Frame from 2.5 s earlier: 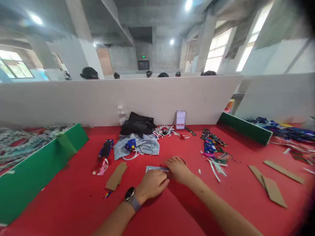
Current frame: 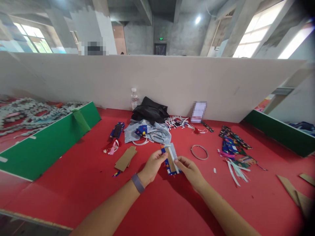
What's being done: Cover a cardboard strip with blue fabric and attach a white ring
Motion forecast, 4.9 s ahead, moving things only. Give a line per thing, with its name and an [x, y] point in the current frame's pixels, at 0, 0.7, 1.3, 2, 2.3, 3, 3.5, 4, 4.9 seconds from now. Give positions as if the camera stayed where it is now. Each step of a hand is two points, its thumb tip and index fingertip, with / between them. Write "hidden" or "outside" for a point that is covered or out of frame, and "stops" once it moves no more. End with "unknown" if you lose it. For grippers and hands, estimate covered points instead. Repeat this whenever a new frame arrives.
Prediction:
cardboard strip with blue patterned fabric: [170, 160] [170, 164] [170, 165] [169, 165] [169, 166] [170, 164] [171, 161] [176, 167] [178, 164]
white tape backing strip: [173, 159] [170, 159] [170, 159] [168, 161] [170, 161] [170, 158] [174, 162] [179, 170] hidden
left hand: [169, 153]/[171, 153] [165, 151]/[167, 156] [164, 151]/[166, 158] [165, 150]/[166, 158] [169, 152]/[168, 156] [164, 149]/[168, 153] [170, 155]/[173, 156] [177, 165]/[178, 170] [177, 170]/[183, 160]
right hand: [175, 159]/[173, 164] [173, 164]/[174, 169] [173, 164]/[175, 169] [173, 165]/[174, 170] [173, 165]/[175, 170] [174, 163]/[176, 168] [181, 159]/[181, 160] [184, 161]/[181, 163] [184, 164]/[182, 165]

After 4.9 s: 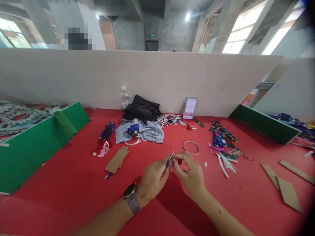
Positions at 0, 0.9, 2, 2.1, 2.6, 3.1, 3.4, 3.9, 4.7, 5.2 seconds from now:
left hand: [168, 167]/[174, 157] [168, 167]/[173, 157] [169, 166]/[171, 168] [168, 165]/[170, 166] [166, 166]/[171, 154] stops

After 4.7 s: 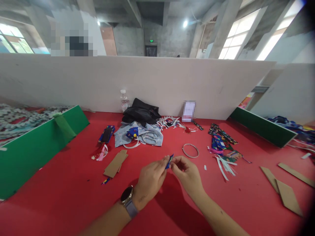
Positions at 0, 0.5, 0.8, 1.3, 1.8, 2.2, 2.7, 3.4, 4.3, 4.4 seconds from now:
cardboard strip with blue patterned fabric: [169, 163] [170, 164] [171, 164] [168, 168] [169, 171] [167, 173] [172, 165] [166, 172] [162, 172] [162, 173]
white tape backing strip: hidden hidden hidden [170, 171] [171, 174] [168, 178] [172, 168] [165, 177] [162, 176] [162, 177]
left hand: [165, 169]/[170, 157] [163, 169]/[171, 159] [166, 171]/[172, 160] [169, 167]/[170, 173] [171, 167]/[173, 168] [170, 166]/[171, 169] [171, 166]/[172, 165] [169, 164]/[169, 165] [166, 161]/[166, 162] [166, 162]/[166, 163]
right hand: [173, 164]/[172, 164] [173, 164]/[173, 167] [174, 165]/[174, 167] [173, 164]/[173, 165] [171, 163]/[169, 156] [172, 161]/[175, 165] [179, 153]/[179, 158] [171, 159]/[173, 164] [169, 162]/[168, 164] [169, 163]/[168, 164]

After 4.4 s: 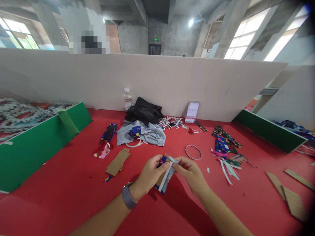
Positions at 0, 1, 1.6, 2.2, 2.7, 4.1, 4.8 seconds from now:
white tape backing strip: [165, 178] [163, 181] [162, 183] [161, 184] [160, 186] hidden hidden
left hand: [169, 163]/[169, 164] [170, 166]/[168, 168] [170, 166]/[168, 170] [173, 167]/[170, 171] [172, 169]/[169, 172] [173, 174]/[168, 177] [173, 171]/[167, 174]
right hand: [172, 164]/[171, 165] [173, 167]/[173, 169] [173, 168]/[174, 170] [173, 170]/[175, 172] [173, 173]/[177, 174] [175, 178]/[176, 176] [174, 175]/[176, 174]

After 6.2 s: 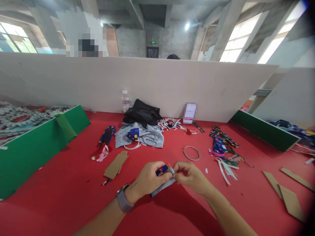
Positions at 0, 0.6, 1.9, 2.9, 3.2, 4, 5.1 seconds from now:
cardboard strip with blue patterned fabric: [163, 180] [164, 181] [167, 171] [168, 166] [168, 166] [167, 166] [156, 162]
left hand: [170, 174]/[165, 177] [171, 176]/[165, 179] [168, 165]/[172, 169] [170, 168]/[176, 162] [170, 168]/[176, 164] [169, 167]/[174, 162] [155, 152]/[158, 153]
right hand: [173, 177]/[174, 178] [175, 179]/[174, 179] [177, 165]/[177, 167] [177, 165]/[176, 167] [177, 165]/[176, 168] [177, 165]/[179, 167] [171, 181]/[168, 185]

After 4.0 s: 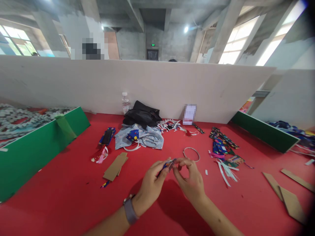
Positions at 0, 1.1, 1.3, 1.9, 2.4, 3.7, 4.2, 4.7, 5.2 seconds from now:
cardboard strip with blue patterned fabric: [166, 167] [156, 163] [145, 155] [150, 158] [157, 177] [166, 177] [166, 177] [163, 173] [166, 175]
left hand: [169, 168]/[174, 163] [154, 153]/[158, 155] [141, 144]/[143, 143] [146, 148]/[151, 146] [162, 162]/[166, 165] [160, 170]/[163, 162] [160, 170]/[165, 167] [156, 169]/[162, 169] [157, 169]/[165, 165]
right hand: [177, 167]/[179, 168] [171, 183]/[168, 187] [171, 186]/[170, 184] [174, 166]/[170, 161] [169, 174]/[164, 171] [168, 168]/[167, 165] [169, 169]/[168, 169] [167, 179]/[165, 176] [176, 161]/[172, 162]

